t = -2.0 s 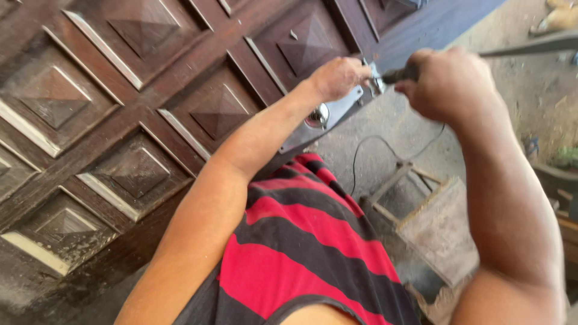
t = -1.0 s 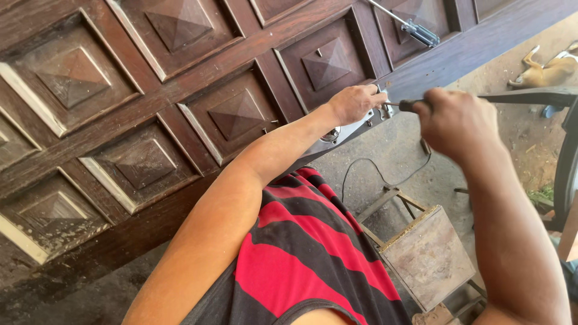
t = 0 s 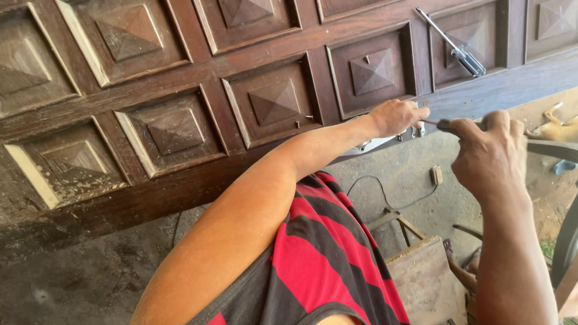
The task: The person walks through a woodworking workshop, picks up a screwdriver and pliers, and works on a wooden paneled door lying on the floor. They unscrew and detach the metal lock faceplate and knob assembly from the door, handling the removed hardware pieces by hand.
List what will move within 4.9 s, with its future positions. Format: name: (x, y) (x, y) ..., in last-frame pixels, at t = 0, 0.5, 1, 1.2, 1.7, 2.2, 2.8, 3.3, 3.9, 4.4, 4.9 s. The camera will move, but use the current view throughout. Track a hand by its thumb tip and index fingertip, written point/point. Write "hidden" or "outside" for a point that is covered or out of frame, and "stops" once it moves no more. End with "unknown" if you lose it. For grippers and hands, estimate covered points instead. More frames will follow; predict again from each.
black-handled screwdriver: (449, 125) (451, 134) (451, 135) (451, 138) (448, 133) (448, 132) (469, 132) (461, 178) (439, 204) (461, 186) (456, 197)
diamond-shaped metal faceplate: (368, 146) (368, 146) (368, 146) (368, 146) (368, 146) (368, 146) (368, 146) (368, 146) (369, 140) (379, 132) (382, 132)
left hand: (423, 124)/(420, 117) (421, 126)/(423, 110) (412, 118)/(407, 119) (413, 118)/(405, 117) (407, 115)/(409, 116) (406, 112)/(410, 112) (396, 113)/(405, 115) (403, 113)/(403, 106) (371, 140)/(376, 123) (349, 143)/(354, 135) (340, 159)/(371, 118)
right hand: (461, 138)/(462, 123) (458, 141)/(472, 126) (462, 142)/(476, 128) (467, 138)/(475, 136) (464, 136)/(468, 128) (460, 140)/(478, 115) (461, 143)/(475, 121) (460, 190)/(465, 185) (438, 216)/(451, 218) (442, 192)/(458, 195) (453, 209)/(465, 212)

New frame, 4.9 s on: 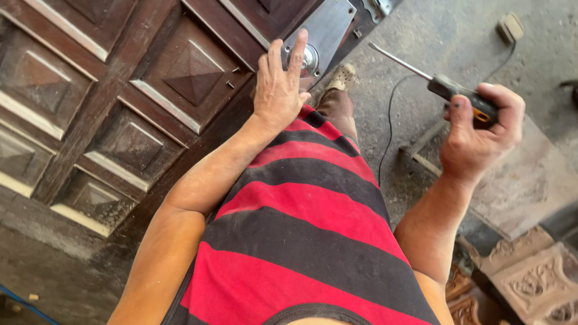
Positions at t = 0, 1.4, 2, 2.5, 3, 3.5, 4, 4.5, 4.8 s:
black-handled screwdriver: (440, 86) outside stops
diamond-shaped metal faceplate: (318, 43) (176, 97) stops
round chrome knob cover: (305, 60) (305, 60) (305, 60) (300, 58) (304, 57) (309, 52) (315, 48) (304, 53) (300, 55)
left hand: (306, 95)/(300, 32) (302, 79)/(278, 37) (317, 72)/(276, 40) (312, 84)/(279, 52) (309, 80)/(290, 39) (314, 93)/(294, 32) (308, 90)/(306, 26) (291, 80)/(288, 43) (285, 78)/(288, 58)
right hand: (460, 97)/(480, 93) outside (359, 25)/(351, 7) (325, 68)/(311, 35) (354, 93)/(349, 94) (305, 44)/(284, 53) (294, 45)/(276, 50) (296, 50)/(285, 51) (307, 50)/(297, 51)

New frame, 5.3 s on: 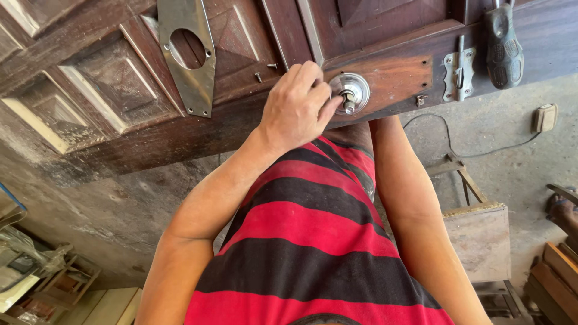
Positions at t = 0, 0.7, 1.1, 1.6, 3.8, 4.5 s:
round chrome knob cover: (349, 93) (342, 93) (345, 91) (334, 86) (314, 34) hidden
left hand: (337, 104)/(337, 82) (331, 111)/(354, 74) (334, 106)/(375, 85) (329, 120)/(352, 57) (357, 101)/(353, 82) (354, 98)/(357, 84)
right hand: (368, 58)/(360, 51) (345, 55)/(337, 47) (334, 54)/(327, 44) (329, 56)/(321, 46) outside (417, 172)/(435, 168)

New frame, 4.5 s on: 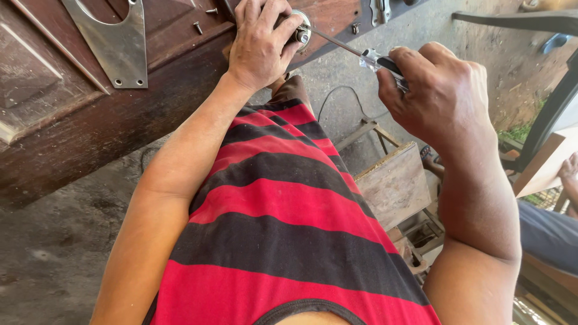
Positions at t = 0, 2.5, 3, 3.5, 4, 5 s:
clear-handled screwdriver: (368, 59) (348, 21) (356, 20) (344, 30) (339, 52) (317, 53)
left hand: (296, 44)/(298, 24) (268, 22)/(276, 6) (276, 9)/(275, 2) (274, 6)/outside outside outside
right hand: (382, 71)/(396, 62) outside (375, 4)/outside (375, 15)/outside (384, 20)/(342, 34) (334, 37)/(331, 30)

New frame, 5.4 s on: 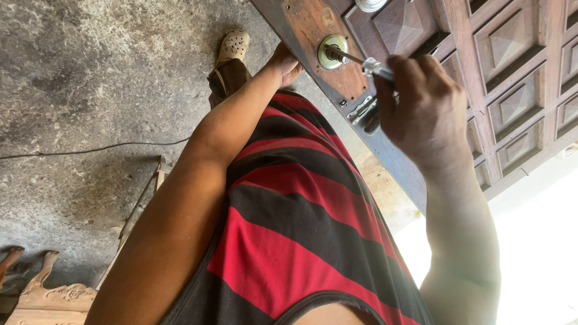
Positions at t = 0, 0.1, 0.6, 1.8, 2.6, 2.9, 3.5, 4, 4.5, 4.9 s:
clear-handled screwdriver: (370, 66) (364, 67) (373, 58) (370, 55) (370, 52) (368, 56) (366, 59) (369, 51) (372, 54) (380, 53)
left hand: (311, 45)/(312, 39) (309, 45)/(312, 39) (312, 46)/(316, 40) (309, 41)/(316, 39) (302, 48)/(310, 44) (308, 39)/(317, 37) (315, 44)/(321, 31) (315, 46)/(320, 32) (313, 45)/(317, 32) (311, 42)/(315, 31)
right hand: (382, 69)/(387, 69) (374, 73)/(381, 69) (380, 66)/(405, 27) (379, 65)/(372, 56) (382, 67)/(399, 48) (382, 58)/(398, 49) (390, 77)/(368, 45) (396, 54)/(389, 36) (393, 65)/(399, 61) (390, 71)/(409, 52)

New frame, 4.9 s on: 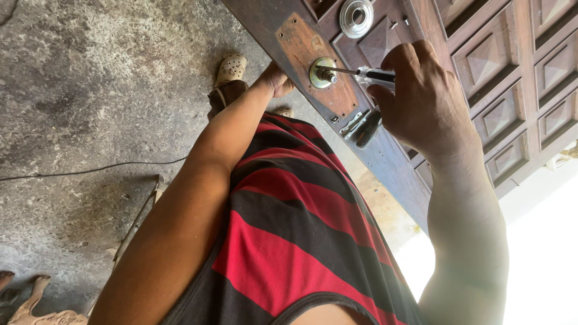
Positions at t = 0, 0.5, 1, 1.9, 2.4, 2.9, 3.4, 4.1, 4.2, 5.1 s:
clear-handled screwdriver: (363, 73) (362, 77) (359, 73) (387, 94) stops
left hand: (304, 65)/(307, 54) (303, 64)/(306, 55) (303, 65)/(305, 56) (288, 62)/(290, 60) (306, 60)/(311, 59) (306, 58)/(311, 56) (304, 55)/(307, 59) (272, 79)/(271, 69) (269, 71)/(265, 61) (274, 62)/(273, 55)
right hand: (374, 89)/(390, 72) (373, 71)/(386, 75) (373, 76)/(382, 73) (349, 99)/(362, 85) (327, 78)/(330, 60) (324, 78)/(332, 53) (329, 77)/(336, 47) (323, 77)/(329, 50) (322, 76)/(329, 49) (316, 81)/(329, 49)

